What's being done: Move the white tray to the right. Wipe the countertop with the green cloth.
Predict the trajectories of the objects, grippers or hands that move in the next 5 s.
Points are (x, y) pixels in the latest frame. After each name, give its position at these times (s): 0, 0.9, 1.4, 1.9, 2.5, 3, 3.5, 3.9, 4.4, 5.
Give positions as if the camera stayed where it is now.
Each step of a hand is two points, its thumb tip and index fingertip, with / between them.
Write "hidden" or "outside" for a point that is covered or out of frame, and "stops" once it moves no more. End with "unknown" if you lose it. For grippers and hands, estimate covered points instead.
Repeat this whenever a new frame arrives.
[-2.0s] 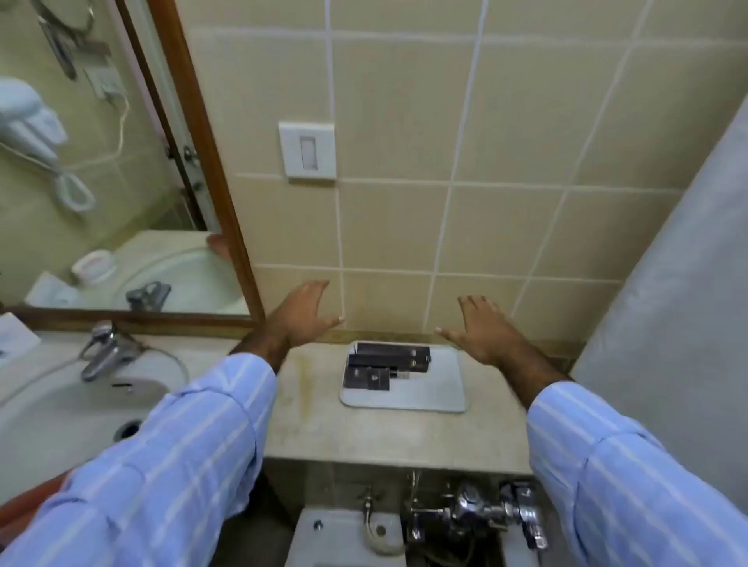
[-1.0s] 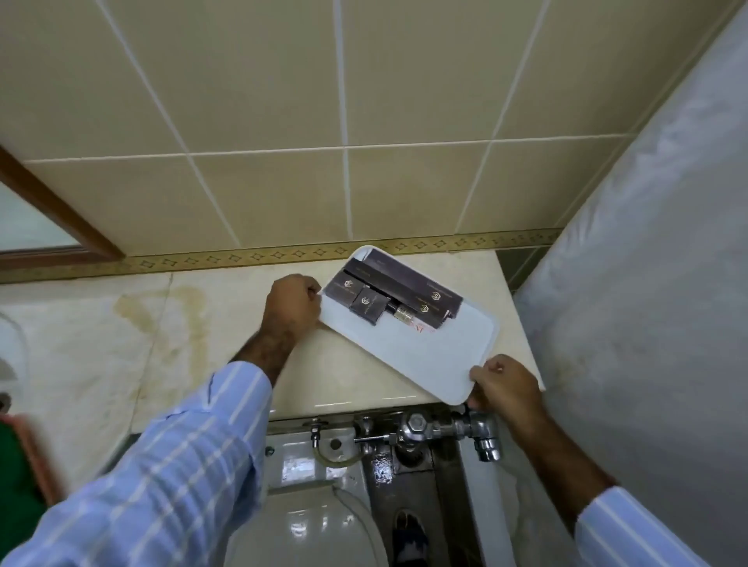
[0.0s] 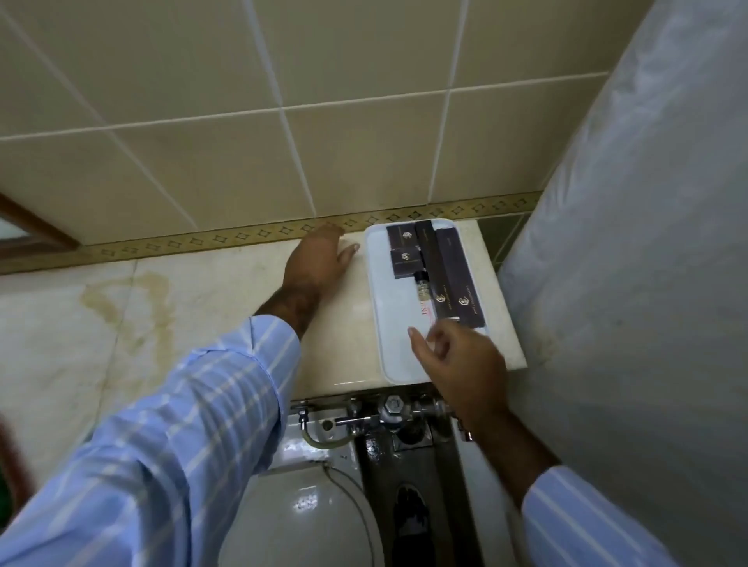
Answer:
white tray with toiletry boxes: (423, 300) (372, 308) stops
green cloth: hidden outside outside (38, 424) (61, 325) (99, 310) (160, 322) (81, 355) (96, 352) (133, 308)
left hand: (355, 246)/(341, 237) outside outside outside (88, 299)/(75, 284) (129, 294)/(120, 270) (182, 332)/(179, 296) (105, 339)/(90, 313) (115, 337)/(96, 314) (154, 294)/(139, 272)
right hand: (414, 332)/(430, 347) outside outside (40, 428)/(64, 414) (255, 305)/(273, 272) stops

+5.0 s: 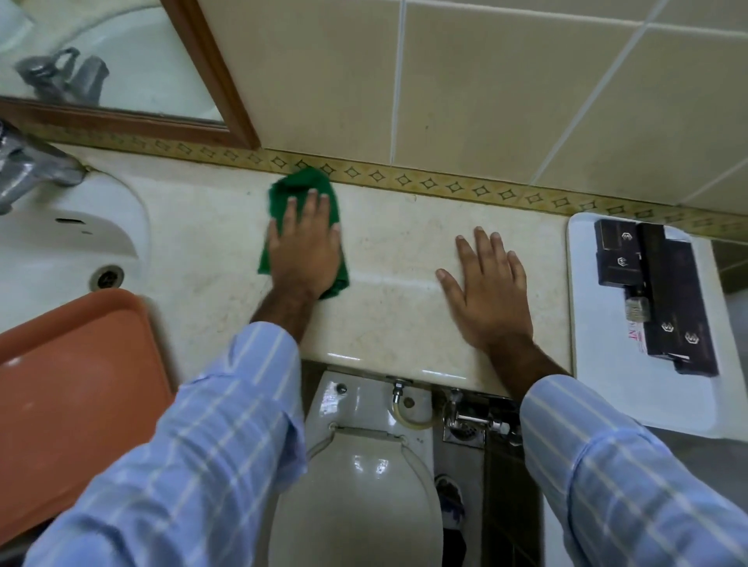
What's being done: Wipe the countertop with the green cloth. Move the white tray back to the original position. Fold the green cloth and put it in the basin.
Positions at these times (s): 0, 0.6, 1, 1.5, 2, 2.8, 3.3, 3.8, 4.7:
white tray with toiletry boxes: (643, 321) (643, 321) (643, 321) (643, 321) (643, 321) (657, 331) (642, 337) (519, 293) (486, 256)
green cloth: (304, 233) (387, 287) (378, 284) (246, 228) (243, 234) (234, 231) stops
left hand: (336, 225)/(321, 196) (414, 233)/(364, 207) (366, 237)/(353, 231) (208, 185)/(193, 182) (249, 207)/(228, 187) (589, 256)/(594, 203) (559, 249)/(548, 230) (404, 297)/(397, 282) (356, 227)/(339, 237)
right hand: (448, 270)/(464, 238) (404, 303)/(435, 300) (417, 314)/(426, 315) (283, 246)/(277, 243) (322, 273)/(331, 223) (663, 409)/(672, 446) (674, 435)/(666, 453) (642, 324)/(633, 343) (539, 229)/(556, 239)

